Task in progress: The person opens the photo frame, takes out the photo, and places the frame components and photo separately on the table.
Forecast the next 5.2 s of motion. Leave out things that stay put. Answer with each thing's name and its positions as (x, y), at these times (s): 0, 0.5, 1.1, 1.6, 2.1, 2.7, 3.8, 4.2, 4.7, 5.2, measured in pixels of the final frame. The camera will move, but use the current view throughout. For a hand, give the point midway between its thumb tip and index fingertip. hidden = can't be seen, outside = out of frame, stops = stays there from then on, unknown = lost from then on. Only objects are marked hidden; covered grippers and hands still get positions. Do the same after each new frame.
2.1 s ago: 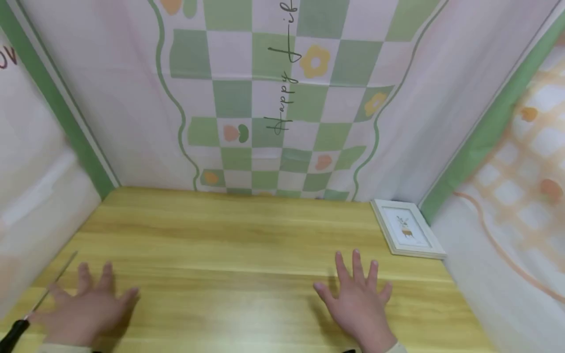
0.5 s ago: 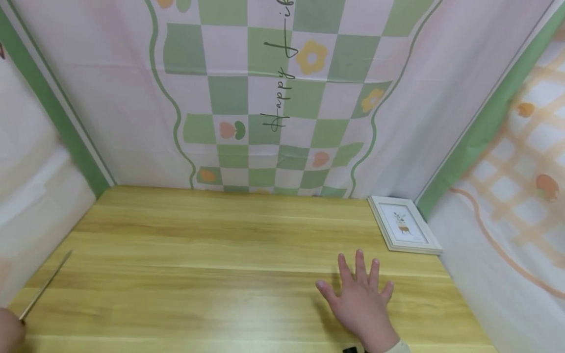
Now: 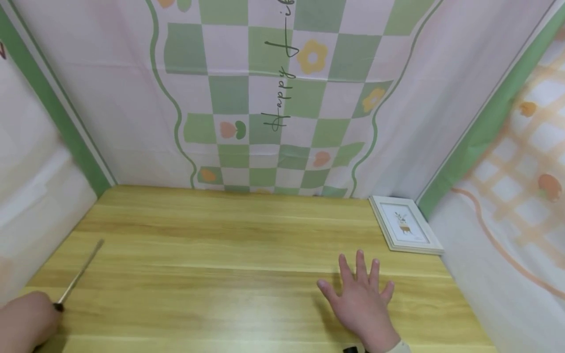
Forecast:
black-handled screwdriver: hidden hidden (201, 247) (233, 243) (257, 254) (270, 262) (284, 251) (292, 248) (314, 239) (338, 242)
right hand: (343, 267) (344, 266) (342, 263) (322, 259) (286, 274) (275, 285) (287, 274) (295, 263) (319, 253) (346, 256)

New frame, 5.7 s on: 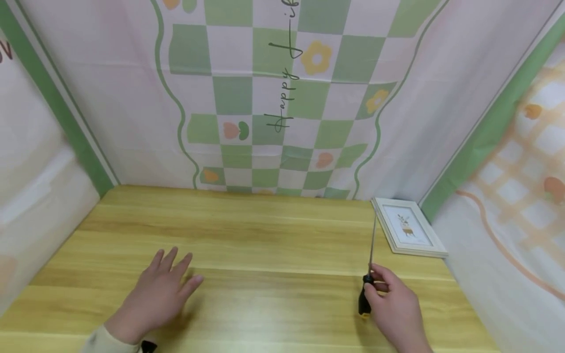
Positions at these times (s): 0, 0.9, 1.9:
black-handled screwdriver: (371, 263) (387, 273) (405, 293)
right hand: (379, 274) (398, 281) (422, 305)

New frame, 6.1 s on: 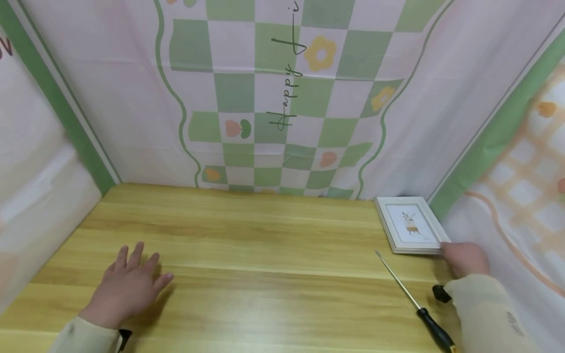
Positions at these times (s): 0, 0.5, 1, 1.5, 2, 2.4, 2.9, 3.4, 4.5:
white photo frame: (411, 225) (410, 222) (409, 222) (403, 221) (368, 220) (343, 217) (308, 216) (283, 226) (269, 247)
left hand: (177, 265) (179, 265) (183, 264) (183, 264) (187, 264) (203, 263) (233, 243) (260, 246) (251, 262)
right hand: (460, 251) (455, 248) (451, 243) (445, 242) (411, 237) (389, 235) (355, 237) (330, 247) (307, 272)

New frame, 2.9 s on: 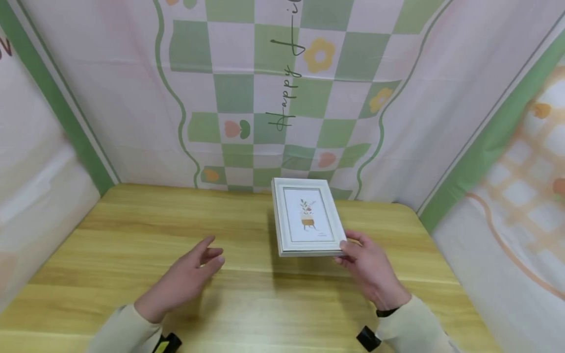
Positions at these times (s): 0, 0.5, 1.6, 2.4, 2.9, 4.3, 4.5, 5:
white photo frame: (307, 216) (282, 226) (268, 247) (266, 256) (267, 256) stops
left hand: (232, 243) (259, 246) (250, 261) (250, 268) stops
right hand: (354, 237) (329, 247) (306, 272) (302, 280) (302, 283) (305, 288) stops

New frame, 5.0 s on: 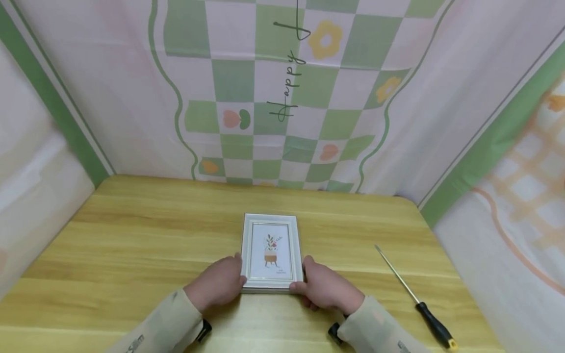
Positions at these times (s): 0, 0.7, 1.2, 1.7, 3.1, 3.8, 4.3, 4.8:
left hand: (253, 266) (254, 265) (253, 267) (254, 267) (259, 254) (258, 263) stops
right hand: (305, 282) (305, 281) (305, 283) (306, 281) (315, 266) (313, 260) stops

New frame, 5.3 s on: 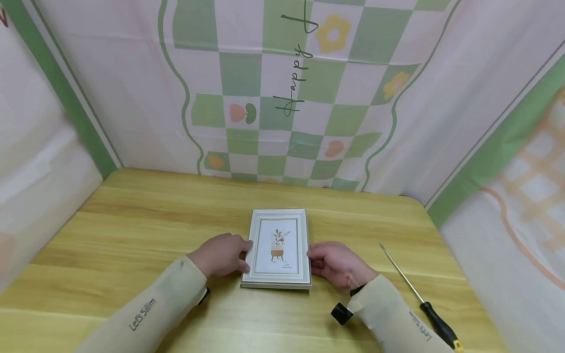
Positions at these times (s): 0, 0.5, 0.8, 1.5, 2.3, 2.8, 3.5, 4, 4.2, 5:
white photo frame: (277, 246) (277, 245) (279, 245) (278, 244) (276, 241) (275, 240) (271, 238) (267, 236) (265, 235) (258, 234)
left hand: (263, 259) (263, 259) (263, 263) (258, 268) (257, 268) (256, 268) (257, 269) (258, 268) (258, 268) (269, 260)
right hand: (316, 252) (313, 247) (317, 238) (319, 231) (313, 225) (310, 223) (297, 216) (287, 213) (284, 211) (266, 208)

